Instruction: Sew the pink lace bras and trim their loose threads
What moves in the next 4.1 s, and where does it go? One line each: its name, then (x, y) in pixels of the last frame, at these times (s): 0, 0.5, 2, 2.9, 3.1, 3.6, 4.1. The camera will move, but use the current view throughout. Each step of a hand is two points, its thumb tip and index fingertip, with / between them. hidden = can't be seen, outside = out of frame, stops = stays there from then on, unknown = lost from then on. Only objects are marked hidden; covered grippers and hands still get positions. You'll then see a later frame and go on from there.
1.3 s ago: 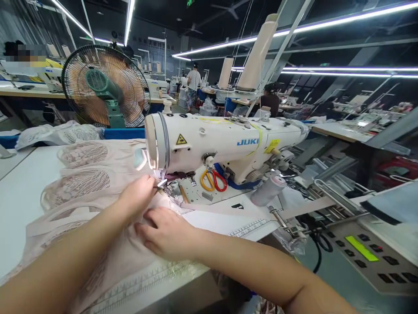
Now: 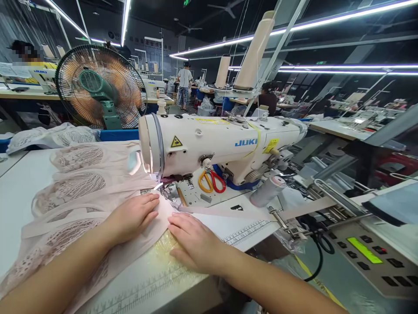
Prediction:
pink lace bra: (82, 240) (82, 234) (76, 235) (75, 229) (73, 228) (77, 222) (83, 234)
left hand: (155, 211)/(160, 203) (158, 214)/(160, 203) (150, 222)/(163, 216) (145, 210)/(158, 207) (145, 206)/(157, 205) (141, 200)/(155, 198) (147, 224)/(154, 214)

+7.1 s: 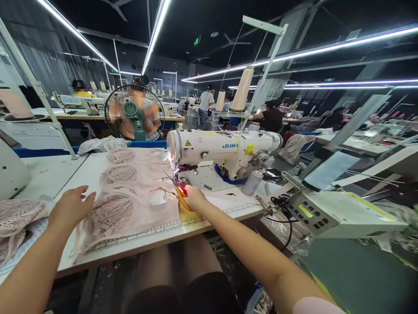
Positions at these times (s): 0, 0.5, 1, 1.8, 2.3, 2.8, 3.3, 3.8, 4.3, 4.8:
scissors with red and yellow handles: (180, 191) (215, 240) outside (212, 285) (207, 285) (207, 263) (224, 278) (226, 270) (226, 277) (215, 267)
pink lace bra: (118, 215) (139, 272) outside outside outside outside outside stops
right hand: (178, 199)/(183, 196) (201, 249)/(208, 242) outside outside/(221, 288) outside/(220, 284) (207, 283)/(209, 285) (211, 285)/(220, 280) (213, 284)/(218, 278) (211, 290)/(220, 282) (205, 274)/(209, 272)

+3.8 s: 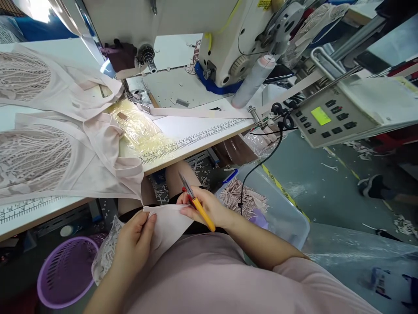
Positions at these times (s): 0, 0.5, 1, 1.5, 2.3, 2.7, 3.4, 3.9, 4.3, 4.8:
scissors with red and yellow handles: (195, 201) (195, 207) (181, 205) (174, 216) (190, 209) (186, 219) (161, 242) (171, 226) (165, 227) (163, 234)
pink lace bra: (153, 235) (151, 238) (149, 242) (146, 244) (149, 242) (146, 250) (130, 254) (137, 249) (122, 264) (116, 271)
left hand: (153, 216)/(147, 236) (158, 216)/(156, 212) (159, 217)/(167, 221) (156, 219)/(161, 220) (130, 233)/(126, 232) (127, 245)/(126, 244) (146, 249)/(153, 248) (141, 235)/(144, 234) (122, 242)/(127, 239) (115, 248)/(118, 245)
right hand: (179, 216)/(187, 205) (178, 219)/(189, 207) (169, 214)/(176, 206) (167, 217)/(172, 213) (174, 221)/(178, 210) (169, 222)/(176, 213) (158, 247)/(161, 236) (156, 240)/(166, 226) (143, 242)/(161, 235) (148, 247)/(157, 239)

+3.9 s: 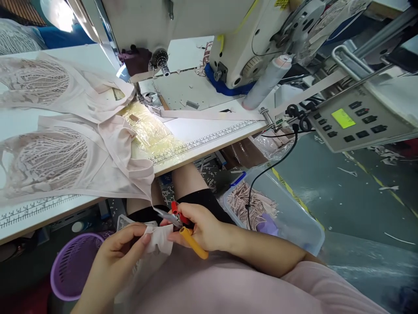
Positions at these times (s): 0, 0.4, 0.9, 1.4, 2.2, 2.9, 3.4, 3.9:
scissors with red and yellow handles: (182, 228) (176, 229) (174, 236) (193, 231) (202, 219) (203, 220) (204, 217) (190, 216)
pink lace bra: (147, 249) (133, 264) (128, 272) (151, 266) (149, 254) (148, 253) (151, 252) (153, 251)
left hand: (152, 236)/(154, 235) (135, 242)/(139, 238) (128, 247)/(131, 244) (164, 234)/(165, 244) (168, 219)/(164, 233) (167, 222)/(162, 234) (169, 223)/(164, 236) (166, 227)/(166, 239)
right hand: (167, 242)/(176, 227) (155, 243)/(172, 236) (161, 248)/(169, 240) (193, 262)/(198, 236) (201, 249)/(213, 218) (201, 255)/(213, 220) (196, 236)/(217, 217) (178, 244)/(192, 215)

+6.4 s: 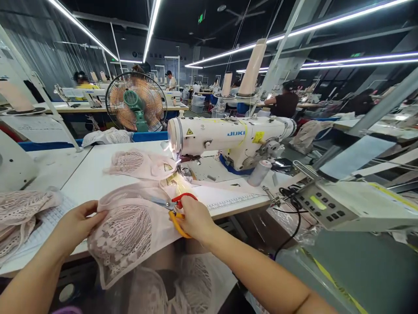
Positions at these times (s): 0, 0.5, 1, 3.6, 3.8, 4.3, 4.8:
scissors with red and yellow handles: (176, 210) (200, 187) (216, 266) hidden hidden hidden (202, 248)
pink lace bra: (134, 229) (118, 228) (164, 285) hidden hidden hidden (150, 305)
right hand: (176, 217)/(180, 208) (188, 202)/(194, 198) (203, 273)/(210, 267) unknown

